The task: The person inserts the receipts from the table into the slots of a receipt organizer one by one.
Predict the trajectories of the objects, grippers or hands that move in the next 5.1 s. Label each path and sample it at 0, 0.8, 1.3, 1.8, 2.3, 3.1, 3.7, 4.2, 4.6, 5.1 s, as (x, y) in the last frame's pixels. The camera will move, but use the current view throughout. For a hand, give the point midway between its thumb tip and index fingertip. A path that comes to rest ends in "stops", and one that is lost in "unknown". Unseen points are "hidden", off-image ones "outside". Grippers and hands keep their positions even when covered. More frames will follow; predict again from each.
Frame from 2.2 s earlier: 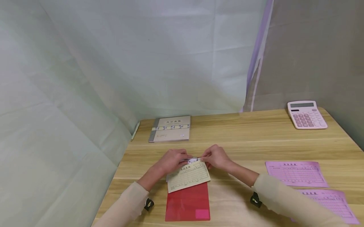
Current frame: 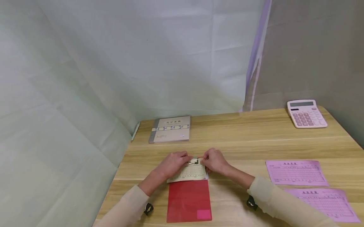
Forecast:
pink receipt: (296, 173) (296, 173) (296, 173) (296, 173) (296, 173) (296, 173) (298, 171) (299, 173) (288, 161) (248, 162)
right hand: (196, 164) (197, 164) (197, 164) (198, 164) (220, 145) (288, 142) (312, 163) (313, 161) (300, 149) (258, 151)

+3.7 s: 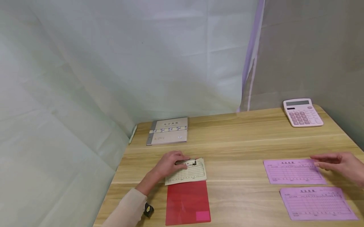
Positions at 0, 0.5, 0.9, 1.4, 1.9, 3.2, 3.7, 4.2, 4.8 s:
pink receipt: (294, 172) (295, 173) (284, 162) (245, 164) (233, 170) (206, 176) (201, 179) (189, 180) (187, 179)
right hand: (309, 162) (310, 159) (296, 148) (256, 151) (242, 160) (214, 164) (207, 162) (195, 164) (194, 164)

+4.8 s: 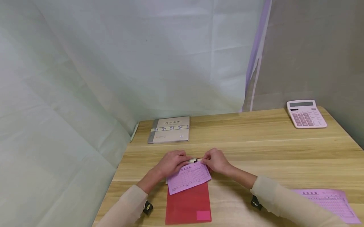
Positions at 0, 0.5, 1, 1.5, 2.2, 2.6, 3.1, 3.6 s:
right hand: (196, 163) (196, 163) (195, 163) (195, 163) (196, 164) (198, 161) (217, 144) (255, 143)

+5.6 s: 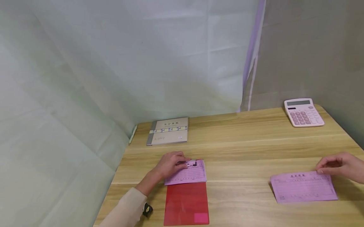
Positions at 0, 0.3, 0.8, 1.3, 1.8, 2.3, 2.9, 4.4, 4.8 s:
pink receipt: (304, 187) (285, 173) (255, 171) (249, 176) (248, 176) (244, 170) (244, 169) (204, 177) (193, 178)
right hand: (312, 171) (294, 159) (260, 156) (249, 162) (254, 165) (253, 163) (253, 161) (210, 164) (200, 164)

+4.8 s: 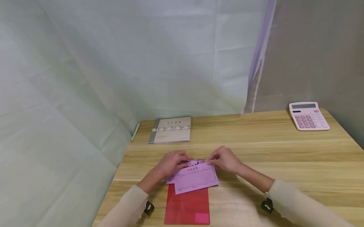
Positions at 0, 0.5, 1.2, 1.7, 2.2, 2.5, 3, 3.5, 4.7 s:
pink receipt: (196, 178) (190, 179) (187, 172) (187, 172) (188, 173) (188, 173) (187, 173) (188, 173) hidden

